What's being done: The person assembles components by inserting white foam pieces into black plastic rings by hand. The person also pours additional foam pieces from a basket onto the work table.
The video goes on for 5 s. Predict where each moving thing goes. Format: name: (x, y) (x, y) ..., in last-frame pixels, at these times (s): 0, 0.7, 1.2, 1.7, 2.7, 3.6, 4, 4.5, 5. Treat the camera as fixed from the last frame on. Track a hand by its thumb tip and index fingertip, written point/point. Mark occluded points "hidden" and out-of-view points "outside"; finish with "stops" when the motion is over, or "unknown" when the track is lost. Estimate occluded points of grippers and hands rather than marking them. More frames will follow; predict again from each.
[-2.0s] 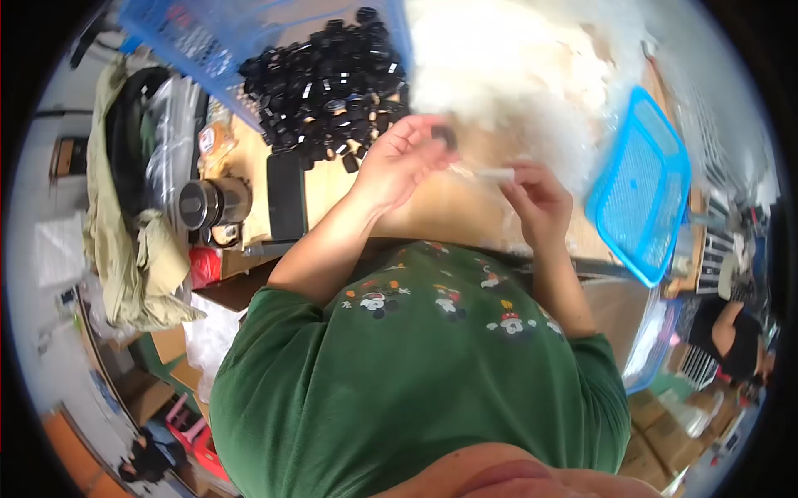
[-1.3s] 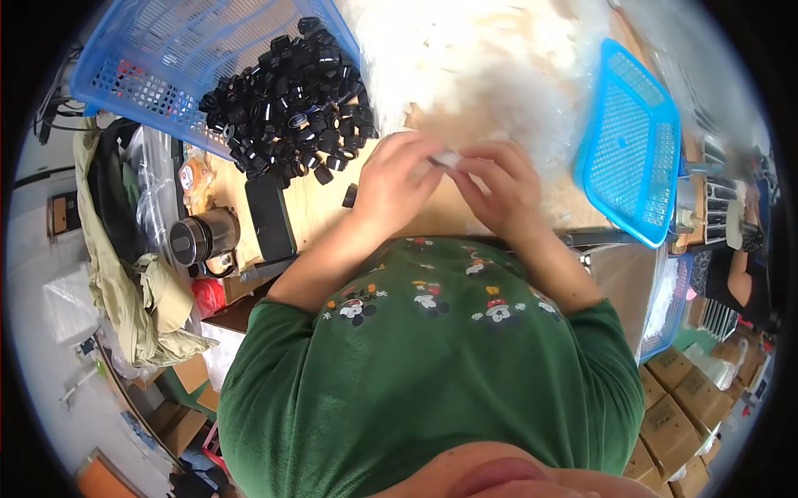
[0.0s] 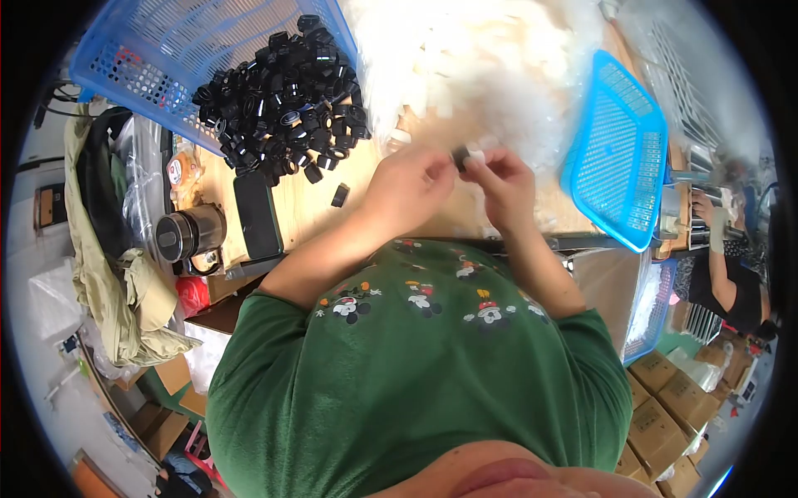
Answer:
black plastic ring: (460, 158) (472, 164) (465, 160) (448, 184) (428, 170) (446, 185) (447, 189) (330, 95) (447, 183)
white foam piece: (475, 157) (463, 172) (447, 165) (451, 185) (428, 170) (446, 185) (396, 142) (331, 94) (405, 164)
left hand: (449, 169)/(449, 159) (453, 181)/(451, 183) (417, 161)/(416, 158) (431, 177)/(446, 161) (425, 189)/(424, 158) (428, 196)/(437, 172) (434, 195)/(442, 173) (341, 105)/(322, 85) (438, 196)/(443, 166)
right hand: (471, 162)/(475, 159) (485, 163)/(481, 160) (475, 162)/(469, 159) (455, 200)/(461, 190) (480, 207)/(485, 201) (455, 199)/(466, 194) (446, 214)/(459, 189) (499, 172)/(501, 170) (463, 192)/(462, 176)

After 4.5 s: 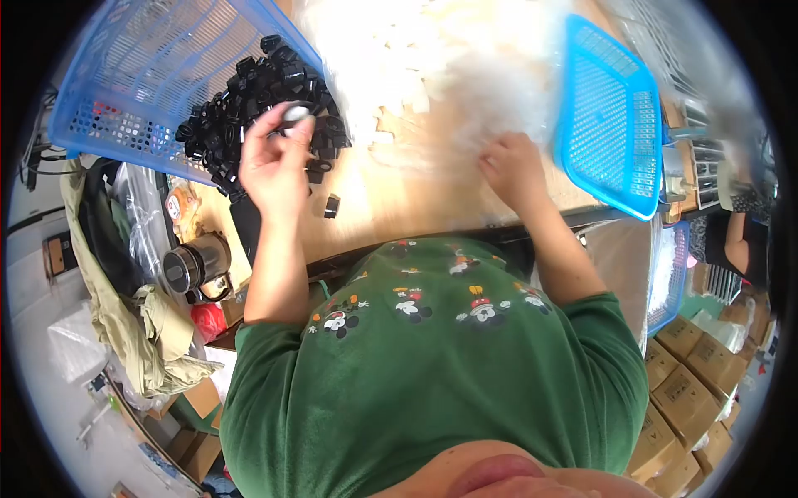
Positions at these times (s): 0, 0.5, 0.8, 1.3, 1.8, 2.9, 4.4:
black plastic ring: (295, 115) (428, 180) (433, 180) (453, 173) hidden hidden hidden
white foam piece: (295, 113) (379, 169) (431, 207) (454, 194) hidden hidden hidden
left hand: (308, 122)/(286, 106) (423, 193)/(422, 163) (430, 196)/(423, 163) (425, 196)/(415, 177) (322, 180)/(315, 169) (412, 171)/(418, 174) (416, 188)/(392, 145)
right hand: (486, 159)/(487, 156) (444, 187)/(438, 172) (442, 196)/(440, 167) (463, 185)/(463, 165) (493, 184)/(491, 174) (436, 175)/(443, 152) (427, 177)/(433, 163)

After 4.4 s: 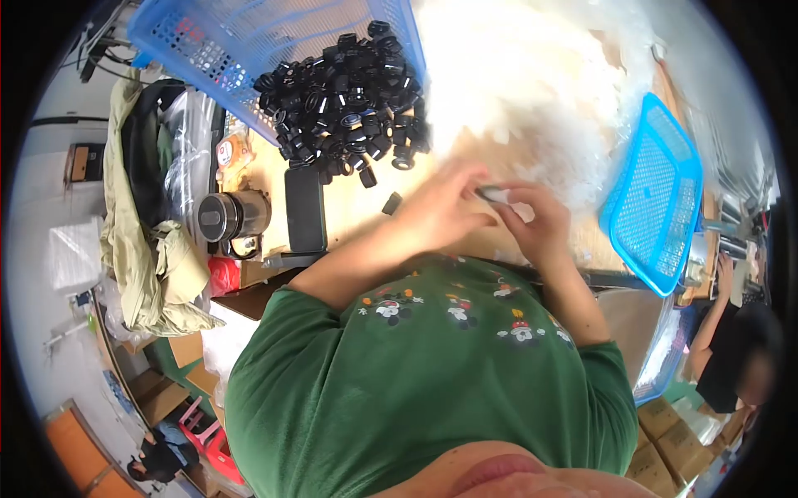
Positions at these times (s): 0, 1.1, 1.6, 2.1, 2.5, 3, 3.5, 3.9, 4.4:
black plastic ring: (486, 194) (512, 189) (530, 187) (518, 199) (512, 202) (509, 214) (493, 205) (497, 209) (504, 218)
white foam piece: (497, 195) (526, 189) (512, 193) (505, 201) (508, 207) (510, 214) (493, 205) (496, 208) (507, 218)
left hand: (486, 213)/(478, 167) (494, 199)/(499, 175) (494, 201)/(494, 197) (498, 203)/(494, 203) (483, 199)/(490, 181) (488, 213)/(498, 205) (488, 219)/(495, 194) (488, 218)/(495, 195) (494, 222)/(501, 203)
right hand: (499, 207)/(510, 196) (520, 197)/(525, 189) (535, 190)/(535, 188) (521, 210)/(522, 201) (512, 214)/(520, 204) (511, 225)/(526, 216) (548, 229)/(552, 220) (538, 252)/(538, 247) (517, 232)/(529, 233)

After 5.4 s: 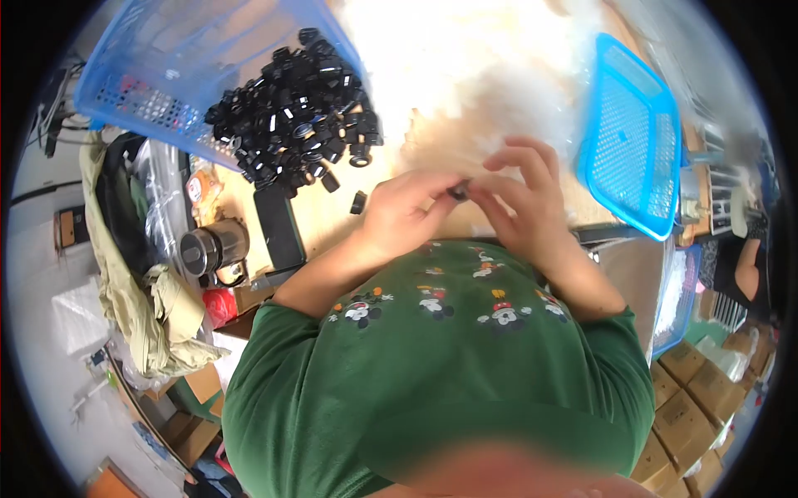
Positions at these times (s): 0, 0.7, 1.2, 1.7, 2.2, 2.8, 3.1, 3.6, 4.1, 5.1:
black plastic ring: (459, 190) (459, 186) (459, 185) (465, 199) (467, 201) (474, 205) (480, 207) (474, 198) (464, 195) (453, 173)
white foam piece: hidden hidden hidden (464, 197) (466, 198) (474, 202) (479, 205) (474, 198) (467, 189) (453, 172)
left hand: (449, 197)/(456, 175) (455, 191)/(460, 174) (454, 193)/(455, 171) (449, 202)/(456, 180) (454, 208)/(459, 187) (455, 208)/(454, 193) (464, 210)/(460, 197) (452, 210)/(455, 188) (457, 213)/(459, 195) (452, 190)/(448, 159)
right hand: (479, 195)/(481, 185) (478, 191)/(478, 184) (476, 207)/(476, 185) (486, 202)/(484, 188) (488, 201)/(480, 191) (491, 209)/(484, 193) (492, 211)/(484, 189) (528, 160)/(530, 143) (505, 154)/(511, 147) (523, 154)/(521, 146)

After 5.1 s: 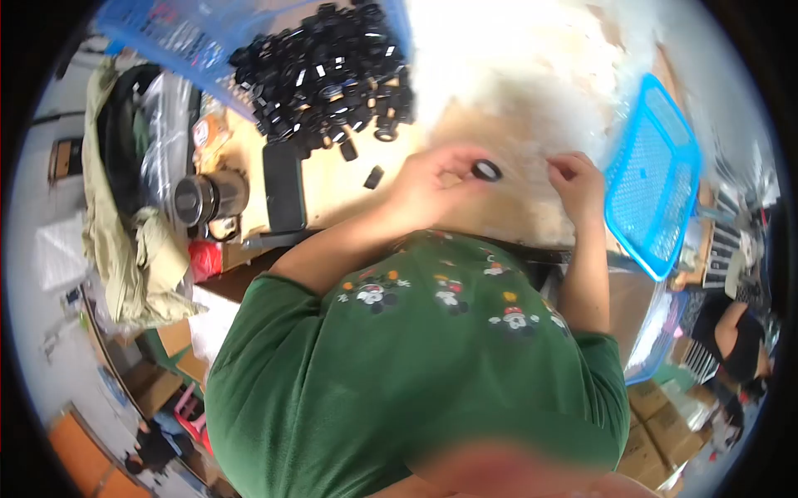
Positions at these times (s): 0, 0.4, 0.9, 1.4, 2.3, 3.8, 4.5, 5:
black plastic ring: (486, 171) (482, 165) (489, 180) (497, 187) (564, 211) hidden hidden hidden
black plastic ring: (374, 178) (374, 178) (374, 178) (374, 178) hidden (460, 170) (462, 161) (464, 154)
white foam piece: hidden hidden hidden hidden hidden (484, 156) (486, 150) (525, 146)
left hand: (481, 187)/(485, 155) (477, 183)/(479, 151) (476, 189)/(482, 165) (492, 197)/(496, 171) (433, 149)/(433, 135) (466, 141)/(477, 156) (477, 147)/(490, 151) (484, 160)/(490, 141)
right hand: (551, 167)/(551, 159) (535, 171)/(538, 164) (540, 167)/(544, 154) (506, 198)/(506, 183) (574, 222)/(579, 201) (503, 178)/(511, 161) (498, 168)/(510, 157) (537, 158)/(540, 150)

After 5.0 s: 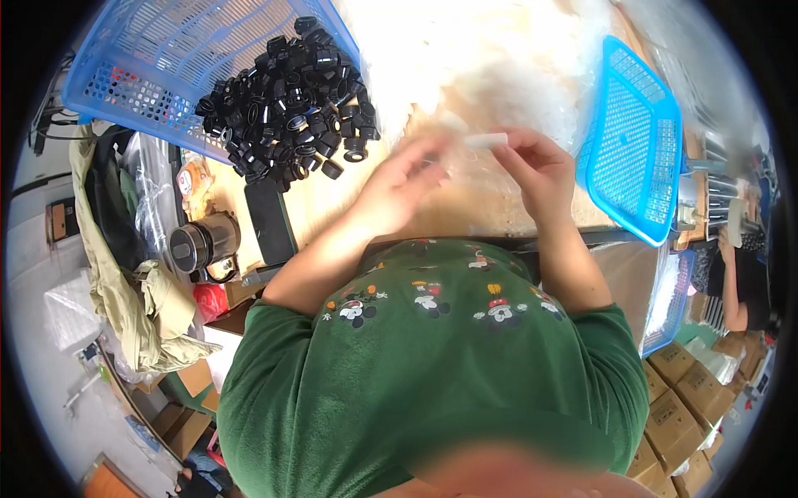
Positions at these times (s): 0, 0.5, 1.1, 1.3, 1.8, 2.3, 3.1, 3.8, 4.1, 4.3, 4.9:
black plastic ring: (428, 162) (434, 166) (441, 168) (442, 169) (467, 153) (478, 148) (471, 171) (462, 184) (455, 190) (458, 188) (459, 171)
white foam piece: (485, 141) (451, 168) (451, 167) (452, 166) (482, 146) (463, 159) (465, 180) (466, 183) (454, 190) (456, 185) (449, 184)
left hand: (446, 164)/(450, 144) (442, 179)/(436, 147) (443, 177)/(439, 156) (442, 176)/(436, 159) (449, 172)/(441, 151) (447, 172)/(446, 171) (454, 190)/(451, 191) (448, 188)/(451, 175) (440, 194)/(445, 186) stops
right hand: (499, 150)/(501, 142) (462, 181)/(472, 173) (460, 177)/(465, 170) (458, 176)/(466, 166) (477, 151)/(478, 146) (494, 142)/(491, 144) (486, 164)/(478, 166) (462, 200)/(477, 178) (455, 207)/(468, 192) (455, 209)/(468, 191) (474, 178)/(475, 178)

